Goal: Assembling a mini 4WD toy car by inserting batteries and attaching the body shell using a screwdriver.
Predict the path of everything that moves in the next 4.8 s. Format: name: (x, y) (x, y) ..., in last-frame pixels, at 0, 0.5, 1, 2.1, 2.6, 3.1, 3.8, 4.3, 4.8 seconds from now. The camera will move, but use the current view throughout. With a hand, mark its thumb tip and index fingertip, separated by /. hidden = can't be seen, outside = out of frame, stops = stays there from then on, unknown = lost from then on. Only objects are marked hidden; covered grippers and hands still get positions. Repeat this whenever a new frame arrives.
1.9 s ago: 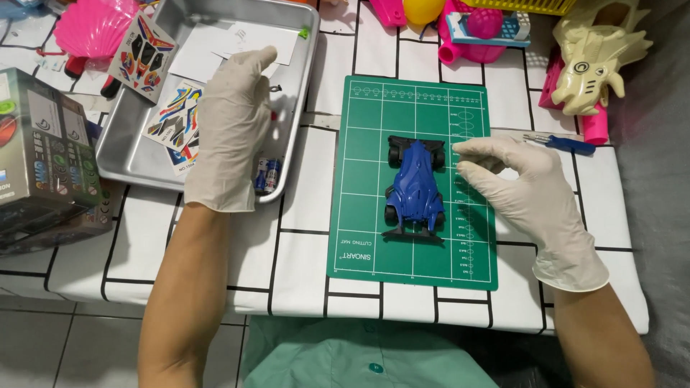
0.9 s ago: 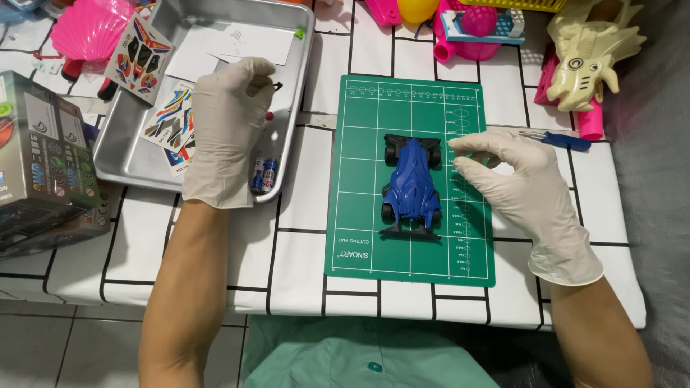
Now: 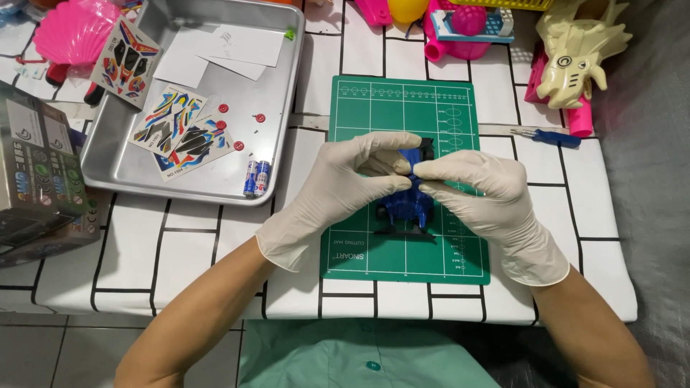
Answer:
left hand: (416, 188)/(417, 139) (405, 172)/(410, 125) (409, 195)/(406, 125) (409, 193)/(400, 126) (408, 196)/(399, 129) (409, 196)/(398, 127) (410, 196)/(398, 128) (411, 195)/(398, 127) (410, 188)/(394, 118)
right hand: (419, 183)/(415, 166) (417, 188)/(411, 192) (410, 209)/(403, 218) (397, 233)/(404, 223) (406, 211)/(416, 224) (408, 211)/(416, 226) (417, 210)/(422, 227) (413, 207)/(413, 218) (425, 197)/(423, 204)

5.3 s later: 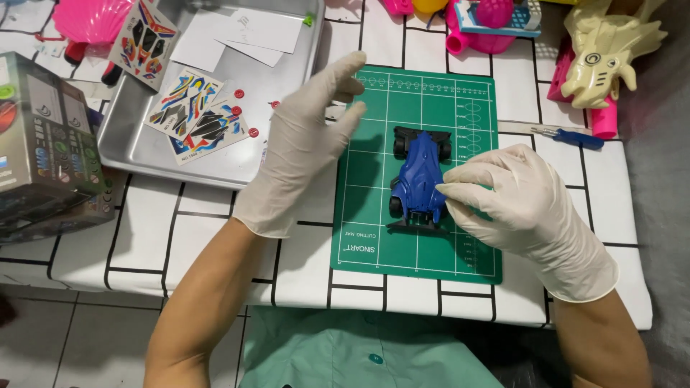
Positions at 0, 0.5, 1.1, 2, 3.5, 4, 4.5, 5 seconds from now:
small red guide roller: (275, 105) (275, 105) (299, 110) (349, 122) (391, 227) stops
left hand: (358, 107)/(358, 55) (269, 112)/(278, 80) (269, 110)/(281, 72) (348, 128)/(363, 91) (380, 227)/(414, 207) (379, 229)/(411, 214) (369, 213)/(402, 195) (255, 134)/(258, 112)

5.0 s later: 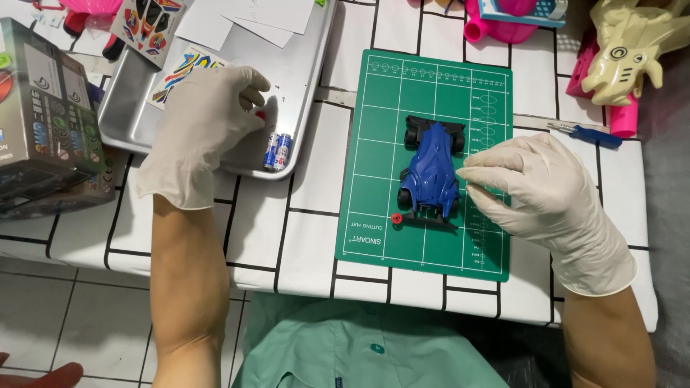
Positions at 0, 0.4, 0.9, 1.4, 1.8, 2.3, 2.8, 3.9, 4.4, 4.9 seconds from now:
small red guide roller: (260, 114) (312, 113) (391, 110) (416, 107) (414, 116) stops
left hand: (262, 116)/(265, 94) (254, 113)/(265, 93) (389, 122)/(410, 85) (414, 113)/(427, 77) (413, 122)/(424, 83) (407, 121)/(422, 87) (403, 114)/(424, 85) (379, 75)/(398, 38) (248, 100)/(243, 76) (260, 77)/(251, 51)
right hand: (465, 176)/(461, 173) (468, 177)/(463, 174) (476, 169)/(472, 168) (474, 170)/(471, 168) (473, 169)/(470, 165) (475, 169)/(471, 166) (474, 169)/(470, 166) (477, 169)/(473, 166) (471, 172)/(469, 166) (486, 157)/(478, 151)

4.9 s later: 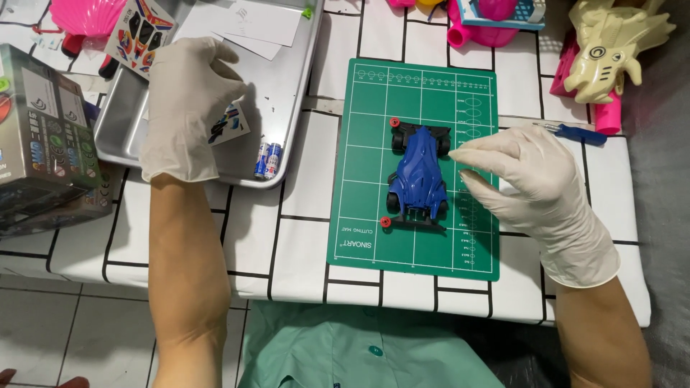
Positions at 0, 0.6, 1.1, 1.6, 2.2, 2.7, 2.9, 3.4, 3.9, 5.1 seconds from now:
small red guide roller: hidden (399, 141) (424, 163) (456, 127) (448, 128) stops
small red guide roller: (236, 87) (236, 87) (236, 87) (236, 87) (236, 87) (236, 87) (236, 87) (247, 81) (259, 75) (437, 175)
left hand: (247, 89)/(237, 65) (397, 143)/(408, 100) (423, 165)/(436, 113) (418, 156)/(420, 127) (416, 179)/(413, 153) (421, 172)/(414, 151) (382, 110)/(373, 105) (237, 94)/(242, 78) (252, 76)/(254, 51) (426, 164)/(427, 132)
right hand: (466, 159)/(457, 153) (431, 170)/(457, 134) (420, 163)/(439, 134) (457, 128)/(477, 96) (453, 131)/(460, 94) (450, 135)/(452, 98) (465, 126)/(465, 93) (483, 127)/(479, 98) (481, 126)/(494, 98) (433, 171)/(446, 161)

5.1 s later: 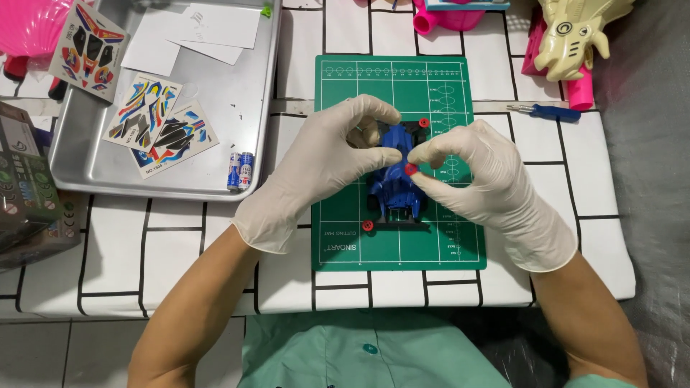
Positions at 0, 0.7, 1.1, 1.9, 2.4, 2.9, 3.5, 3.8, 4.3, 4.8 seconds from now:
small red guide roller: (411, 169) (429, 220) stops
blue-handled screwdriver: (548, 112) (548, 112) (548, 112) (548, 112) (548, 112) (548, 112) (548, 112) (539, 112) (494, 108) (428, 159)
left hand: (399, 158)/(397, 125) (398, 185)/(393, 146) (398, 182)/(391, 143) (401, 179)/(391, 143) (396, 148)/(380, 130) (213, 107)/(224, 88) (232, 106)/(235, 90) (263, 85)/(278, 65) (367, 133)/(373, 89) (394, 159)/(406, 91)
right hand: (408, 165)/(418, 155) (436, 227)/(435, 215) (432, 230)/(422, 214) (431, 236)/(430, 208) (434, 162)/(440, 157) (470, 117)/(466, 109) (554, 107)/(553, 91) (547, 113)/(537, 95) (503, 107)/(497, 88) (443, 159)/(423, 141)

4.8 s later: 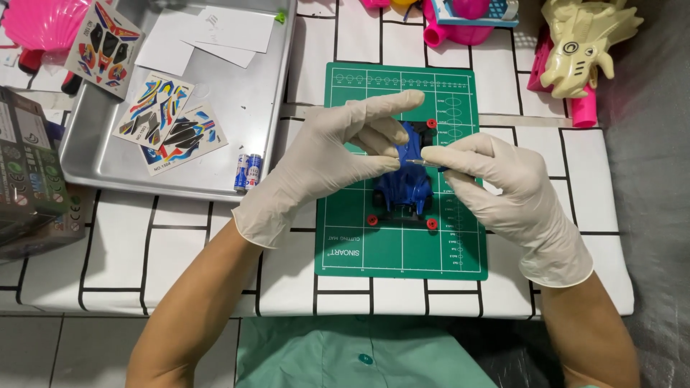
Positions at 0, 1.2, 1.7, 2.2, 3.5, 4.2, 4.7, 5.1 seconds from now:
blue-handled screwdriver: (440, 166) (451, 163) (438, 171) (442, 172) (340, 210) (342, 214) (344, 215) (350, 212)
tiny dark screw: hidden (405, 162) (407, 173) (407, 178) hidden hidden hidden hidden
left hand: (401, 166)/(415, 101) (395, 162)/(431, 108) (405, 174)/(438, 120) (397, 192)/(447, 124) (365, 232)/(361, 220) (367, 227)/(360, 224) (367, 223)/(360, 225) (364, 222)/(360, 225)
right hand: (447, 169)/(429, 150) (440, 168)/(465, 131) (448, 174)/(484, 116) (454, 176)/(484, 133) (380, 220)/(380, 191) (381, 214)/(378, 184) (383, 211)/(376, 181) (386, 215)/(376, 195)

